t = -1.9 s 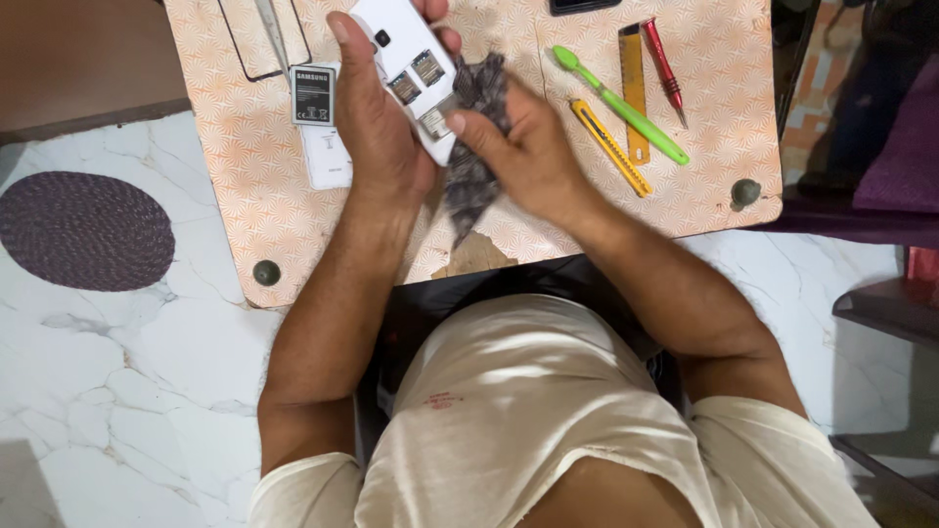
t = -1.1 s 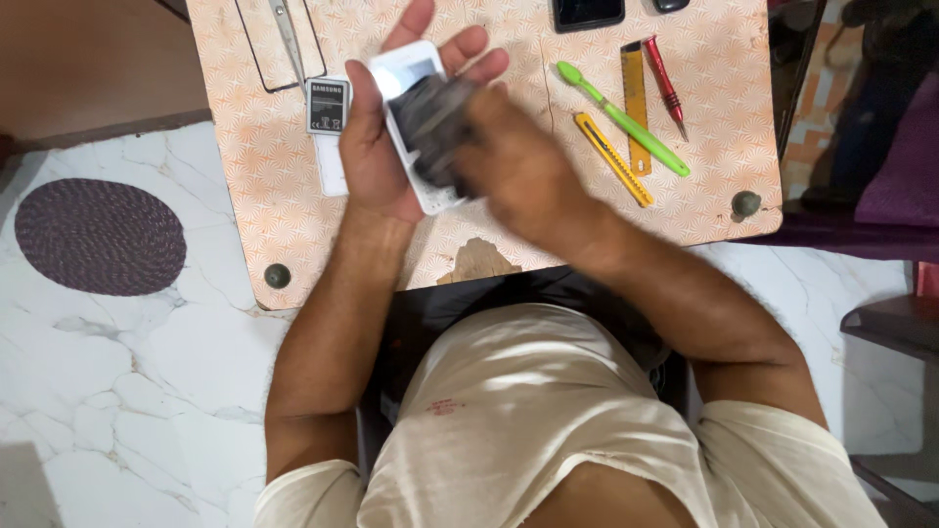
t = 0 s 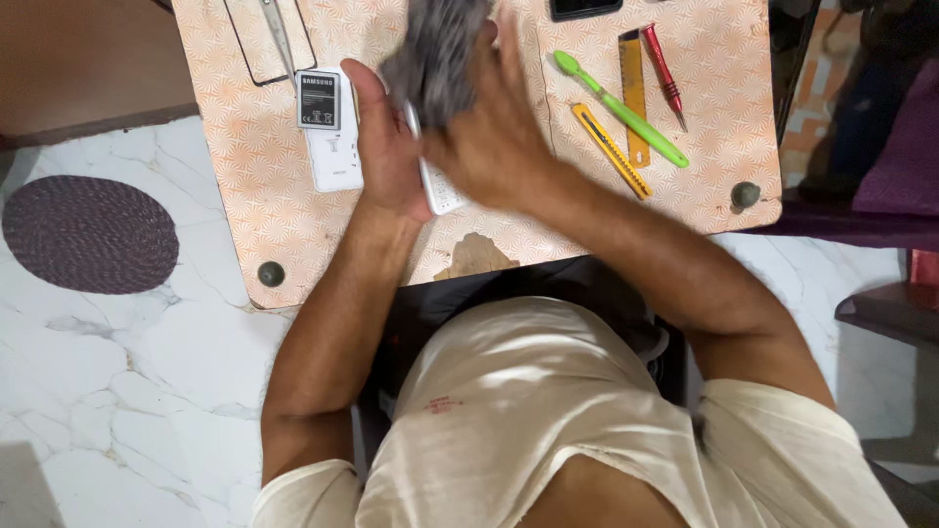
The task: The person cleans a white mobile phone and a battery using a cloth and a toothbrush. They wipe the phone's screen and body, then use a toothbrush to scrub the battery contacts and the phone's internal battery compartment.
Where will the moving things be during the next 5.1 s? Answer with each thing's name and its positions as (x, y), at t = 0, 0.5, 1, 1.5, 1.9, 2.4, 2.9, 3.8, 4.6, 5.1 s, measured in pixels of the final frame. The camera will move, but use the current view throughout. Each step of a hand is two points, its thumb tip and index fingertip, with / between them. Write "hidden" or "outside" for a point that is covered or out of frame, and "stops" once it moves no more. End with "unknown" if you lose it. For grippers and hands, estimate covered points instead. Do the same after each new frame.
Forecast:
white mobile phone: (430, 139) (443, 152) (434, 130) (455, 127) (469, 140) (478, 147) (488, 153) (489, 171) stops
dark patterned cloth: (437, 56) (474, 23) (371, 60) stops
black Samsung battery: (318, 100) (318, 100) (318, 100) (318, 100) (318, 100) (318, 100) (331, 103) (491, 139) stops
green toothbrush: (621, 110) (621, 110) (621, 110) (621, 110) (621, 110) (621, 110) (621, 110) (621, 110) (611, 112) (604, 91)
left hand: (342, 74)/(456, 37) (408, 88)/(459, 73) (338, 73)/(438, 63) (477, 138)/(463, 105) (461, 131)/(478, 133) (359, 111)/(315, 80) (332, 117)/(316, 106) (480, 141)/(517, 117) (489, 139)/(513, 115) (495, 142)/(513, 118)
right hand: (411, 144)/(418, 82) (423, 15)/(446, 38) (452, 158)/(447, 153) (473, 180)/(467, 131) (491, 180)/(509, 106) (495, 166)/(510, 105) (494, 180)/(503, 148) (566, 153)/(571, 136) (616, 131)/(623, 114) (604, 106)/(614, 94)

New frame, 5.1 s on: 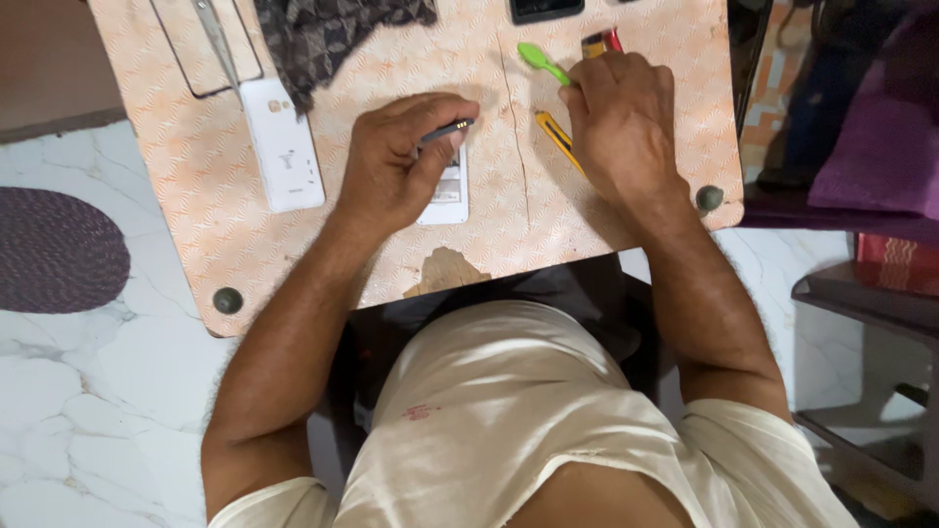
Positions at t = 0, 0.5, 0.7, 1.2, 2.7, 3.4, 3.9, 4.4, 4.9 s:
black Samsung battery: (443, 132) outside outside outside outside outside (456, 59) (446, 77) (444, 119)
green toothbrush: (565, 78) outside outside outside outside (526, 35) (511, 110) (482, 143) (560, 147)
left hand: (454, 134)/(471, 107) outside outside outside outside outside (498, 47)/(495, 58) (485, 67)/(481, 81) (489, 121)/(497, 114)
right hand: (566, 93)/(575, 80) outside outside outside outside (537, 32)/outside (525, 125)/(513, 90) (518, 158)/(494, 134) (554, 159)/(554, 116)

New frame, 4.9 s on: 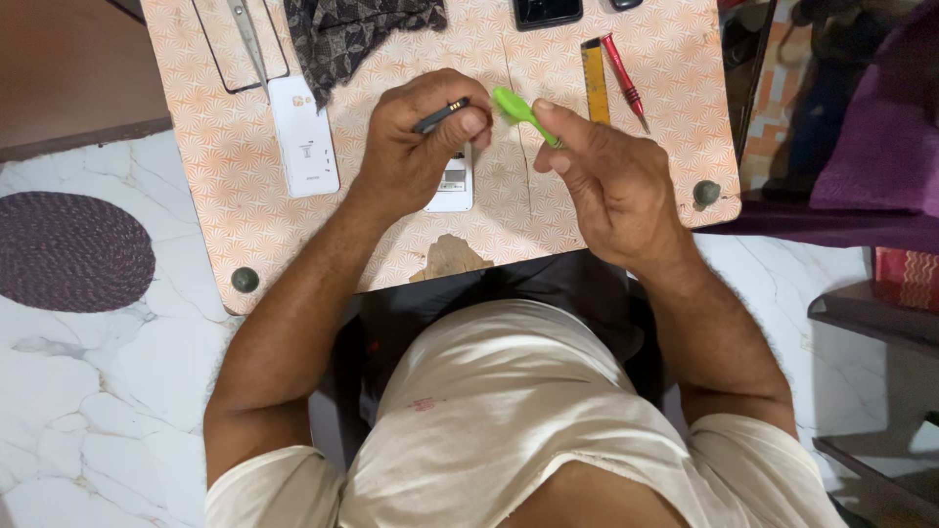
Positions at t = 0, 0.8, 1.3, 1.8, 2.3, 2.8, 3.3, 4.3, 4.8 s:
black Samsung battery: (440, 116) (448, 141) (453, 151) (446, 146) (453, 135) (463, 137) stops
green toothbrush: (552, 138) (557, 135) (566, 144) (518, 134) (540, 113) (588, 107) (517, 136) (559, 110) (566, 99)
left hand: (484, 117)/(493, 112) (495, 144)/(495, 136) (505, 150)/(495, 132) (514, 146)/(503, 136) (521, 133)/(511, 124) (526, 139)/(510, 130) (526, 136)/(514, 126) (515, 123)/(505, 123) (506, 122)/(503, 124)
right hand: (550, 155)/(546, 108) (565, 145)/(554, 117) (582, 147)/(578, 132) (540, 131)/(526, 124) (572, 103)/(545, 104) (617, 103)/(602, 100) (543, 131)/(518, 134) (593, 103)/(565, 100) (598, 91)/(564, 89)

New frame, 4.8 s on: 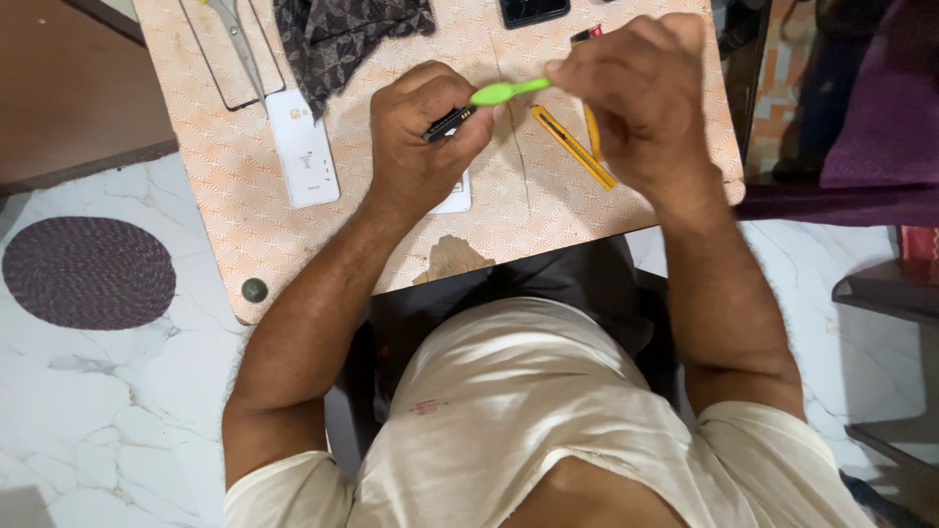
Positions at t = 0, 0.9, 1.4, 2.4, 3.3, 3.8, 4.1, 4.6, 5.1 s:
black Samsung battery: (449, 123) (451, 120) (457, 118) (467, 119) (459, 131) (453, 142) (451, 142) (458, 141) (451, 142)
green toothbrush: (547, 82) (512, 111) (507, 116) (496, 121) (503, 130) (546, 102) (531, 106) (548, 97) (536, 104)
left hand: (489, 110)/(486, 113) (493, 110)/(492, 111) (507, 109)/(494, 116) (506, 110)/(495, 109) (509, 121)/(490, 129) (502, 122)/(488, 131) stops
right hand: (581, 72)/(544, 72) (542, 110)/(515, 105) (549, 107)/(519, 109) (521, 115)/(514, 119) (534, 122)/(521, 129) (563, 93)/(545, 94) (564, 100)/(535, 102) (569, 98)/(546, 97) (569, 92)/(538, 95)

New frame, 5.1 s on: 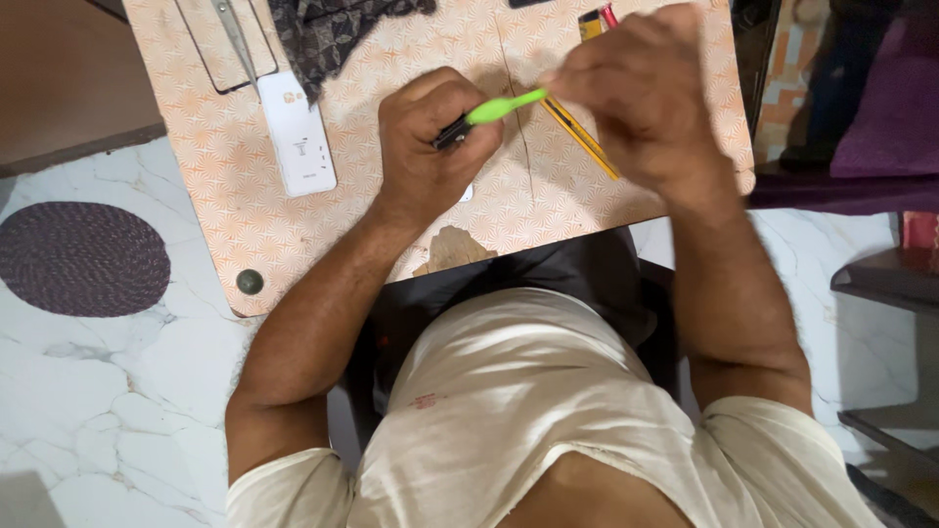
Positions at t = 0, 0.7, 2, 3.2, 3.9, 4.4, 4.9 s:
green toothbrush: (543, 92) (528, 104) (548, 80) (532, 91) (531, 92) (589, 80) (533, 101)
right hand: (577, 80)/(546, 84) (554, 97)/(539, 101) (586, 70)/(550, 79) (549, 71)/(526, 81) (555, 83)/(528, 91) (623, 72)/(604, 74) (565, 81)/(534, 94)

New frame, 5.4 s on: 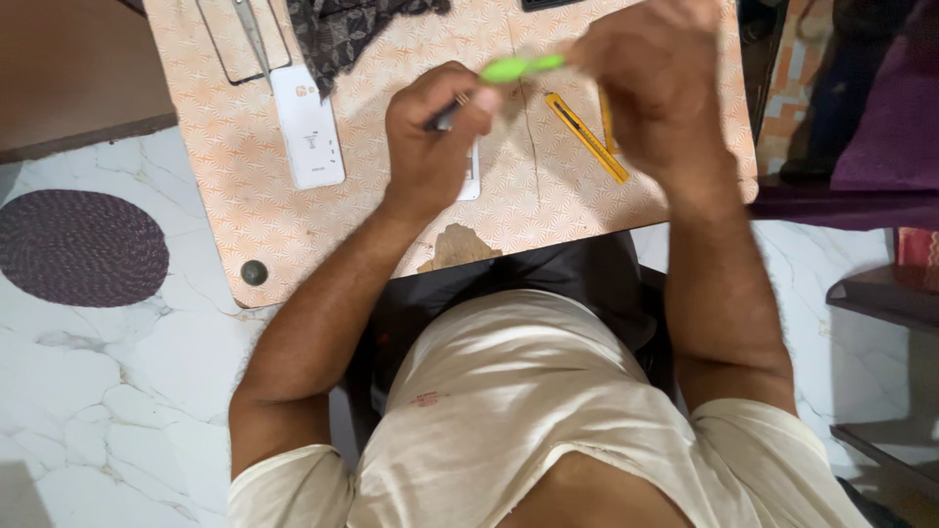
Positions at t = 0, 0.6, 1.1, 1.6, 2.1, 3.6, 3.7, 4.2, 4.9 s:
white mobile phone: (469, 170) (469, 170) (469, 170) (469, 170) (469, 170) (469, 170) (469, 170) (469, 170) (453, 140)
black Samsung battery: (446, 111) (460, 102) (480, 149) (437, 141) (445, 145) (449, 140) (449, 151) (533, 161) (515, 166)
green toothbrush: (560, 60) (563, 91) (527, 147) (528, 130) (528, 126) (513, 155) (535, 121) (557, 123) (547, 130)
left hand: (490, 99)/(502, 95) (401, 76)/(478, 41) (498, 176)/(512, 152) (493, 143)/(498, 129) (495, 136)/(492, 129) (466, 130)/(468, 124) (465, 134)/(467, 124) (535, 174)/(522, 123) (483, 147)/(427, 95)
right hand: (573, 68)/(564, 61) (492, 105)/(496, 90) (500, 144)/(492, 131) (534, 141)/(538, 124) (528, 134)/(527, 125) (530, 138)/(508, 124) (535, 127)/(508, 109) (531, 144)/(527, 105) (551, 142)/(543, 113)

